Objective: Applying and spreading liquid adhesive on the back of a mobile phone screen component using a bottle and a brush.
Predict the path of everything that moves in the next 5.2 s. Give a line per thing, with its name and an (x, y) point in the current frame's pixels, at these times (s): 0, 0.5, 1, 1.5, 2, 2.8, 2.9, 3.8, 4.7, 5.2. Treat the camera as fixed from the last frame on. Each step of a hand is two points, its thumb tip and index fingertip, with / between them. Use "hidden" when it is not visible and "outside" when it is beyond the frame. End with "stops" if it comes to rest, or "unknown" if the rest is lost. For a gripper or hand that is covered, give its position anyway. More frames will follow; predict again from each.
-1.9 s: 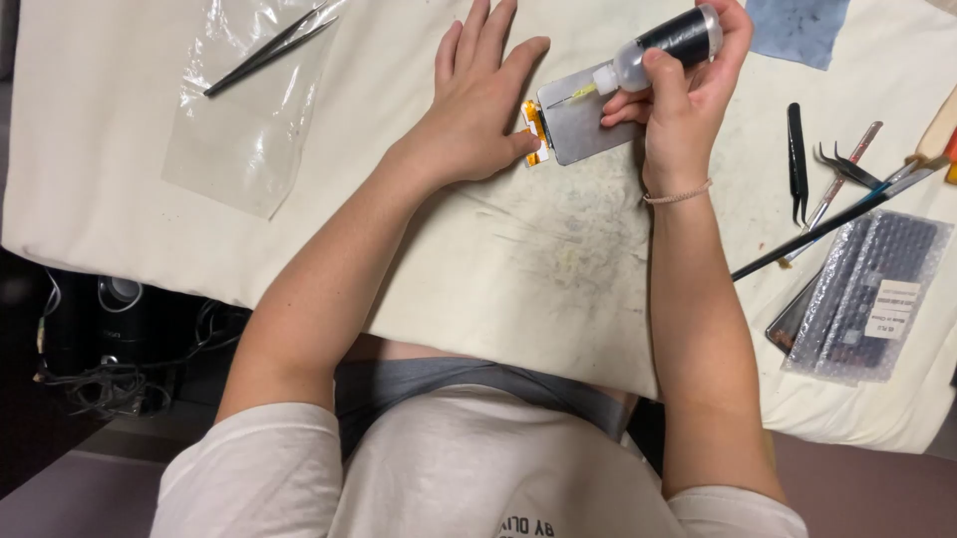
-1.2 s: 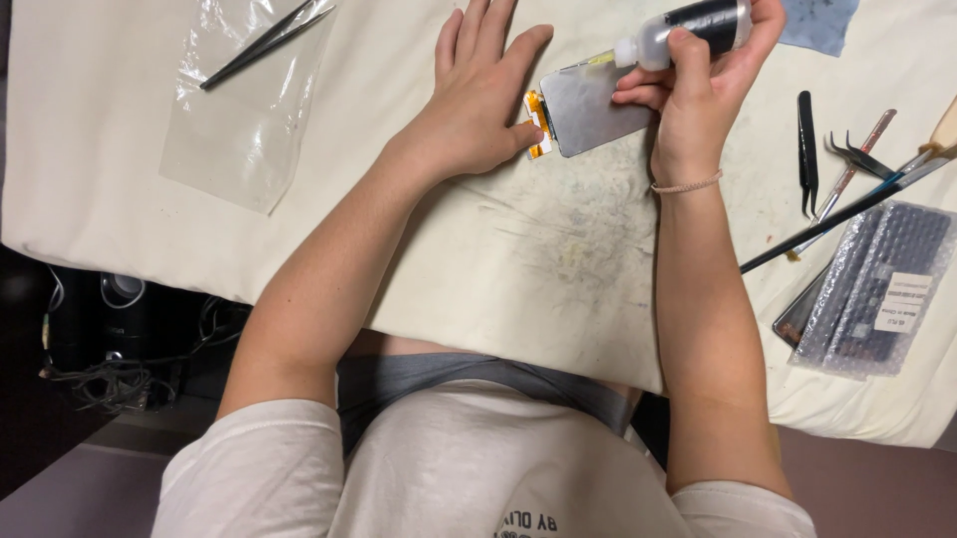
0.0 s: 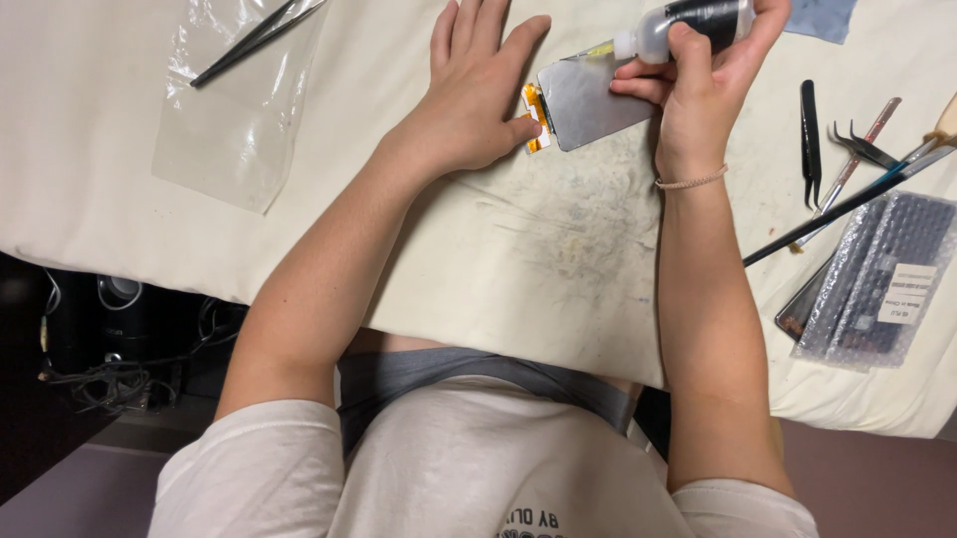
needle-tip adhesive bottle: (686, 28) (677, 45) (681, 51) (697, 34) (695, 53) (722, 50) (723, 53) (753, 51) (780, 46) (806, 61)
right hand: (679, 29)/outside (672, 54)/outside (674, 68)/outside (698, 32)/outside (701, 52)/outside (729, 45)/(755, 24) (738, 40)/(763, 29) (793, 17)/(806, 15) (819, 17)/(838, 18) (847, 30)/(860, 21)

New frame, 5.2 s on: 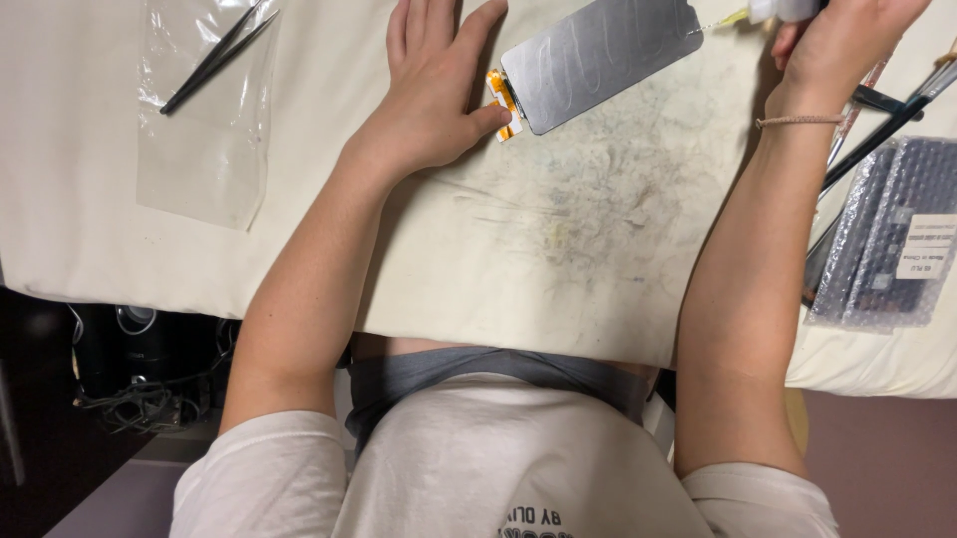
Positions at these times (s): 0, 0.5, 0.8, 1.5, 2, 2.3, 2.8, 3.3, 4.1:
needle-tip adhesive bottle: (797, 6) outside outside outside outside stops
blue double-ended brush: (890, 127) (890, 127) (890, 127) (890, 127) (948, 121) outside (604, 181) (604, 30) (580, 35)
right hand: outside outside outside outside (917, 75)/(945, 97) outside (571, 190)/(563, 192) (583, 9)/(569, 36) (552, 23)/(553, 66)

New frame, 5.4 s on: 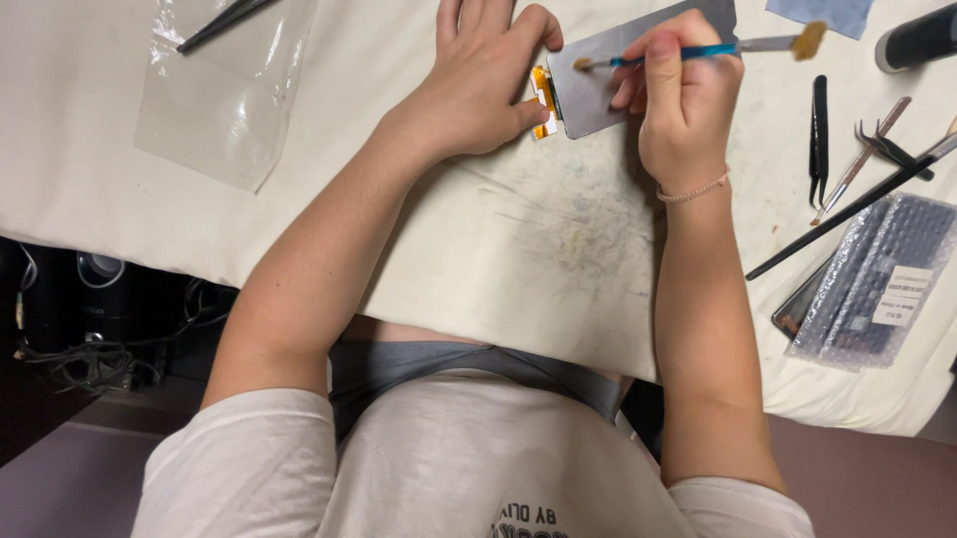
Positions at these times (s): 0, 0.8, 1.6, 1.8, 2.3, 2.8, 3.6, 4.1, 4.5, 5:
blue double-ended brush: (698, 52) (736, 13) (751, 52) (863, 44) (860, 45) (784, 40) (829, 32) (887, 78) (806, 149) (806, 149)
long black-handled brush: (857, 209) (857, 209) (857, 209) (857, 209) (857, 209) (857, 209) (857, 209) (857, 209) (872, 195) (891, 242)
left hand: (547, 117)/(546, 52) (542, 114)/(546, 51) (539, 114)/(548, 48) (541, 113)/(548, 50) (541, 113)/(546, 51) (539, 113)/(547, 50) (543, 110)/(548, 52) (548, 114)/(552, 49) (547, 100)/(548, 37) (521, 68)/(513, 65)
right hand: (663, 30)/(633, 59) outside/(665, 43) (717, 31)/(684, 78) (839, 24)/(786, 58) (840, 27)/(784, 51) (767, 17)/(720, 47) (807, 7)/(753, 25) (901, 29)/(852, 104) (898, 184)/(950, 169) outside/(955, 195)

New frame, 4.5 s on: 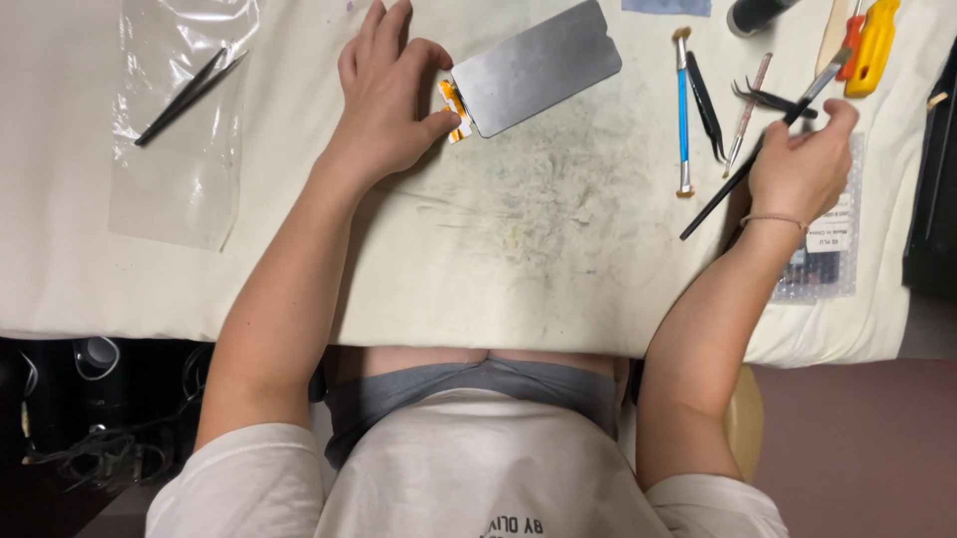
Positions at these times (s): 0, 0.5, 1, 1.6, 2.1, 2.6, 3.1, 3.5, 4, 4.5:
phone screen panel with orange flex cable: (535, 69) (530, 71) (522, 68) (526, 60) (519, 57) (521, 60) (518, 67) (514, 67) stops
long black-handled brush: (767, 143) (783, 177) (608, 150) (521, 177) (539, 170) (602, 147) (617, 112) (631, 125) (653, 109) (665, 92)
left hand: (457, 121)/(443, 70) (431, 100)/(425, 99) (432, 97)/(443, 66) (440, 86)/(450, 77) (439, 85)/(463, 57) (428, 79)/(462, 58) (425, 83)/(462, 65) (417, 97)/(459, 78) (442, 92)/(448, 89) (442, 91)/(448, 48)
right hand: (788, 130)/(824, 108) (848, 116)/(824, 126) (594, 169)/(615, 126) (512, 168)/(509, 151) (522, 162)/(514, 148) (574, 152)/(556, 139) (601, 95)/(596, 84) (602, 126)/(587, 122) (626, 109)/(603, 105) (641, 85)/(625, 75)

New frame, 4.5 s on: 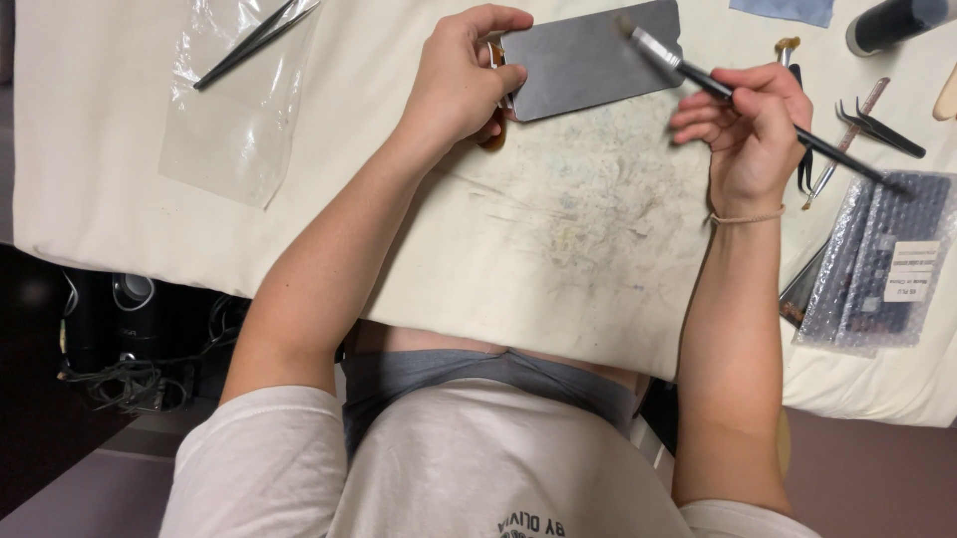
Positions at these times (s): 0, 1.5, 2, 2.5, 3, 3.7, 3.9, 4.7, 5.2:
phone screen panel with orange flex cable: (591, 60) (592, 57) (594, 57) (592, 59) (591, 59) (577, 24) (575, 43) (562, 32) (569, 21)
blue double-ended brush: (783, 60) (783, 60) (783, 60) (783, 60) (783, 60) (783, 60) (783, 60) (761, 144) (638, 158)
long black-handled brush: (764, 109) (823, 124) (647, 161) (641, 154) (654, 201) (771, 16) (723, 84) (698, 87) (698, 87)
left hand: (515, 73)/(529, 26) (514, 73)/(529, 24) (493, 67)/(525, 29) (513, 54)/(532, 37) (498, 58)/(527, 27) (494, 53)/outside (518, 49)/(525, 47) (522, 29)/(517, 25) (525, 16)/(540, 2)
right hand: (733, 95)/(717, 81) (812, 112)/(787, 116) (617, 142)/(605, 127) (607, 144)/(596, 124) (624, 184)/(612, 169) (737, 106)/(764, 101) (718, 117)/(740, 117) (769, 166)/(784, 163) (663, 128)/(694, 123)

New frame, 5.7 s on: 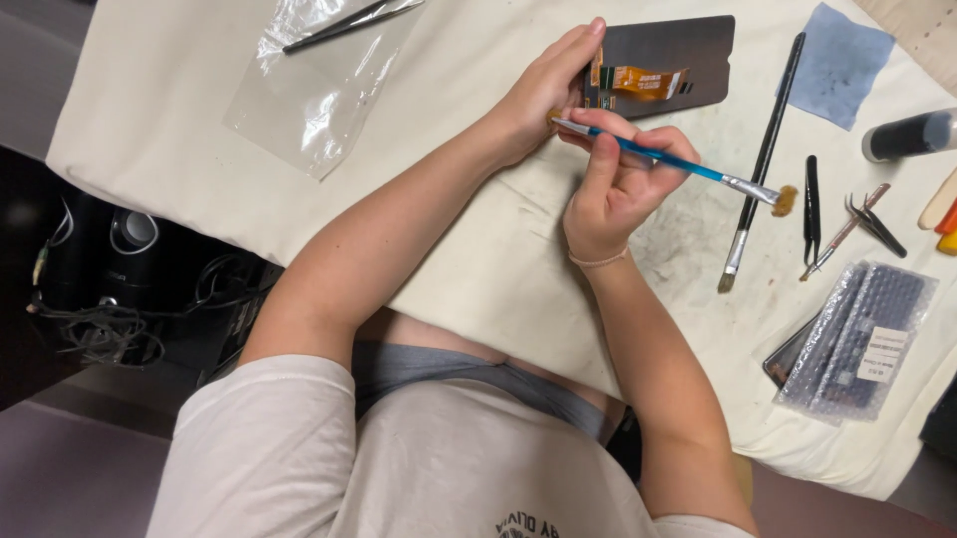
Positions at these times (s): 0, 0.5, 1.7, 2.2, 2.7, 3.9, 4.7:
phone screen panel with orange flex cable: (661, 66) (642, 33) (688, 81) (688, 98) (676, 88) (679, 98) (678, 99)
blue double-ended brush: (673, 160) (632, 88) hidden outside outside outside outside
left hand: (602, 19)/(587, 65) (591, 28)/(595, 1) (632, 111)/(660, 55) (633, 120)/(669, 91) (625, 112)/(669, 83) (627, 120)/(666, 91) (634, 118)/(681, 86)
right hand: (613, 137)/(637, 142) (617, 164)/(660, 60) (737, 119)/(805, 74) (905, 110)/(856, 107) (837, 77)/(836, 75) (779, 72)/(775, 68) (734, 85)/(722, 80)

